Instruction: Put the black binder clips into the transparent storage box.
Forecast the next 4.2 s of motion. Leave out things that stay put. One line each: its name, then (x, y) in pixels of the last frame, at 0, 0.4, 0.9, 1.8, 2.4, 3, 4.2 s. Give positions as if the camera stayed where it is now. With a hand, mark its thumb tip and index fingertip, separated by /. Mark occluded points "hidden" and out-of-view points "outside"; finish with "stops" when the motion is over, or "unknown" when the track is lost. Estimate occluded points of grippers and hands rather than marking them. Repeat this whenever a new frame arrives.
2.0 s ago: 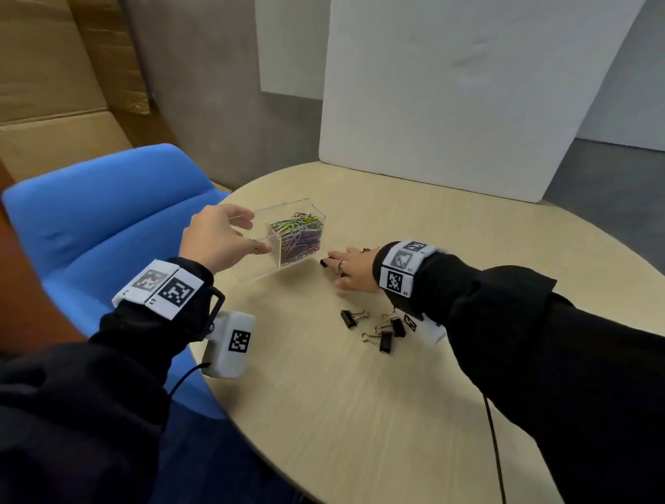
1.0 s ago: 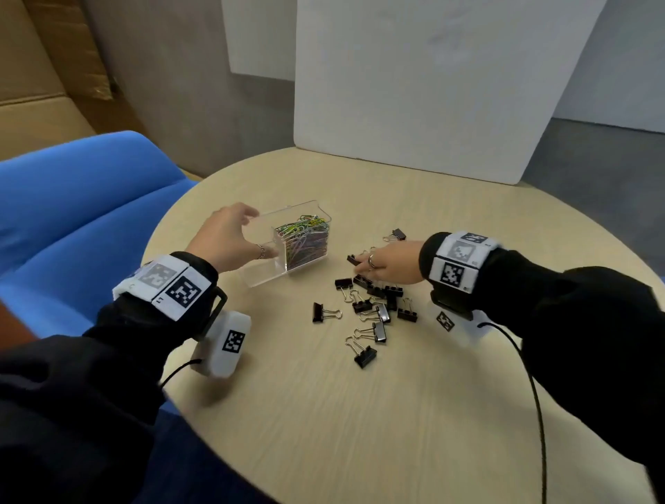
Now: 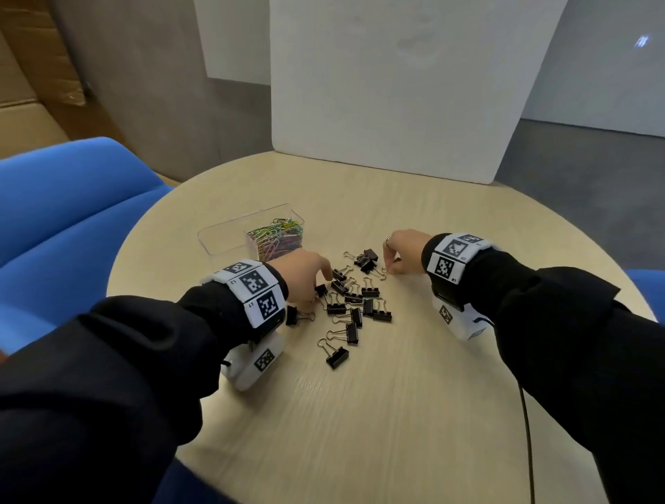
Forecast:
transparent storage box with colored paper clips: (253, 238) (253, 238) (253, 238) (253, 238) (253, 238) (253, 238) (265, 259)
black binder clip: (369, 255) (369, 255) (369, 260) (397, 241) (378, 236) (317, 230) hidden
black binder clip: (321, 290) hidden hidden (337, 211) (304, 235) (299, 244) (219, 235)
left hand: (311, 290)/(331, 278) (324, 270)/(329, 268) (337, 276)/(348, 259) (336, 210)/(344, 224) (314, 223)/(332, 208) (296, 221)/(332, 217) (218, 225)/(235, 244)
right hand: (390, 267)/(388, 263) (396, 259)/(392, 261) (376, 265)/(361, 251) (391, 245)/(394, 236) (371, 244)/(372, 228) (301, 239)/(285, 209) (290, 256)/(280, 217)

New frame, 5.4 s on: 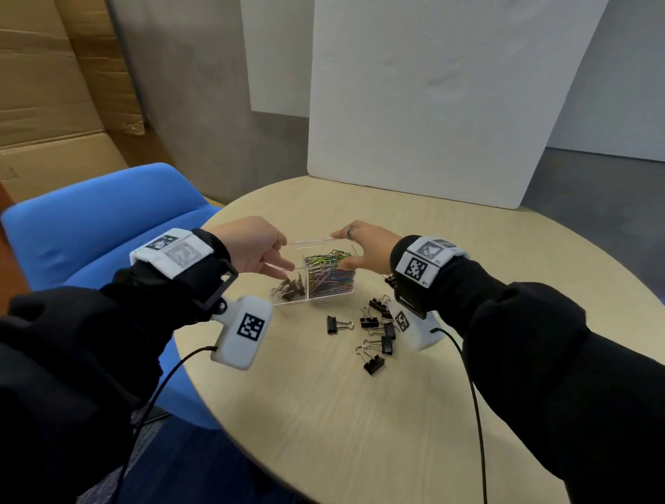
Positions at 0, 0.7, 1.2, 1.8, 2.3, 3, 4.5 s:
black binder clip: (334, 324) (342, 325) (348, 326) hidden hidden hidden hidden
black binder clip: (369, 321) (369, 321) (369, 321) hidden hidden (269, 244) hidden
black binder clip: hidden (388, 312) (402, 309) (421, 290) (407, 269) (311, 238) hidden
left hand: (270, 246)/(290, 245) (339, 322)/(357, 307) (357, 312)/(364, 306) (382, 329)/(378, 312) (338, 248)/(331, 250) (278, 221)/(286, 215) (286, 278)/(284, 251)
right hand: (339, 263)/(332, 232) (394, 325)/(379, 303) (405, 322)/(397, 312) (419, 299)/(420, 301) (395, 279)/(403, 285) (305, 242)/(309, 240) (269, 246)/(277, 247)

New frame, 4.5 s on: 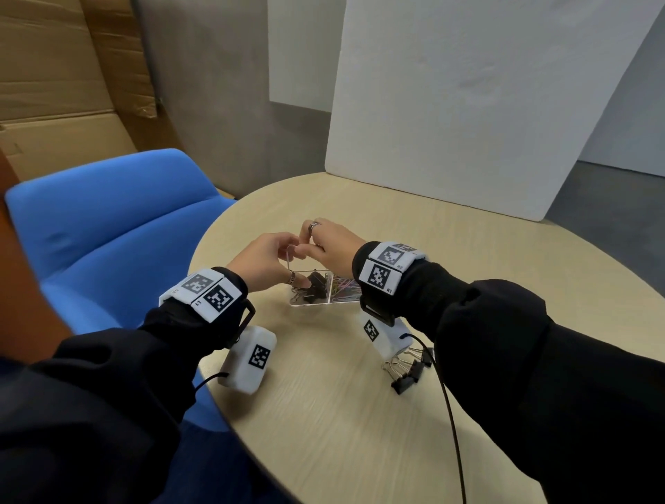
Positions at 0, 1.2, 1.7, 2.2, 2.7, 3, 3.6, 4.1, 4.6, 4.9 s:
black binder clip: (401, 383) (401, 383) (389, 372) (396, 342) hidden hidden hidden hidden hidden hidden
black binder clip: hidden (441, 311) (464, 333) (471, 333) (483, 326) (488, 328) (480, 297) (420, 243) (357, 249) (319, 240)
left hand: (311, 282)/(309, 253) (413, 393)/(420, 340) (399, 358)/(424, 352) (403, 326)/(427, 331) (411, 366)/(428, 362) (415, 361)/(431, 342) (417, 293)/(450, 282) (381, 275)/(403, 271) (338, 240)/(366, 242) (312, 227)/(328, 230)
right hand: (295, 247)/(302, 248) (443, 329)/(434, 308) (473, 347)/(460, 335) (478, 350)/(468, 334) (490, 341)/(481, 325) (494, 342)/(485, 326) (487, 312)/(478, 294) (428, 260)/(420, 240) (355, 225)/(344, 223) (358, 217)/(350, 216)

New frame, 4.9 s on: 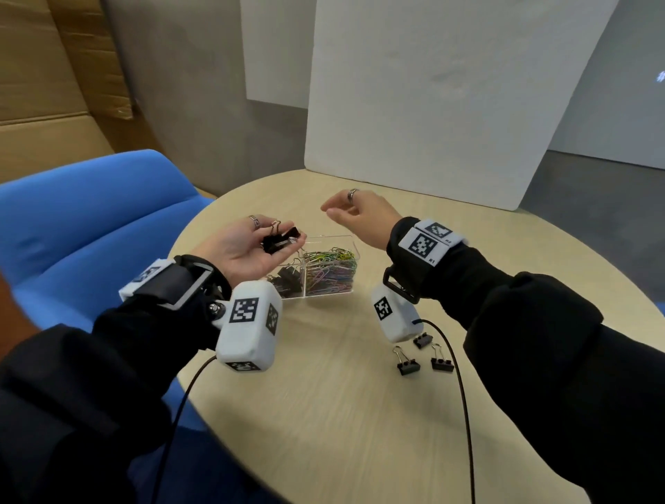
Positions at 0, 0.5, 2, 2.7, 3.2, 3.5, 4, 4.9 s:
black binder clip: (407, 366) (407, 366) (417, 372) (392, 317) hidden hidden hidden hidden
black binder clip: (422, 340) hidden (430, 352) (438, 338) hidden hidden hidden hidden
left hand: (281, 221)/(296, 224) (282, 249)/(305, 234) (418, 376)/(418, 349) (380, 301)/(398, 302) (374, 251)/(403, 272) (346, 254)/(369, 264) (278, 242)/(289, 238) (285, 255)/(290, 232)
right hand: (327, 210)/(321, 210) (326, 253)/(317, 230) (439, 382)/(421, 345) (441, 343)/(436, 334) (380, 292)/(368, 275) (392, 217)/(378, 219) (318, 273)/(316, 231) (330, 272)/(318, 233)

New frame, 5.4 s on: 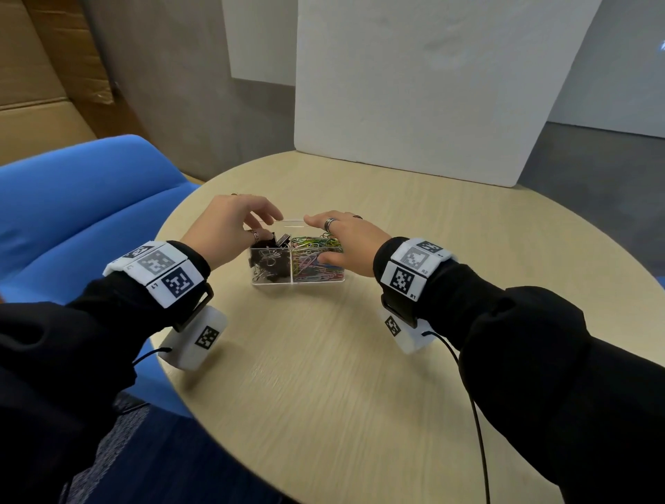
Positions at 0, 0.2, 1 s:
transparent storage box with colored paper clips: (297, 256) (298, 256) (378, 291)
left hand: (271, 232)/(281, 218) (283, 234)/(282, 211) (336, 281)/(343, 237)
right hand: (319, 255)/(305, 215) (319, 255)/(306, 214) (402, 290)/(398, 228)

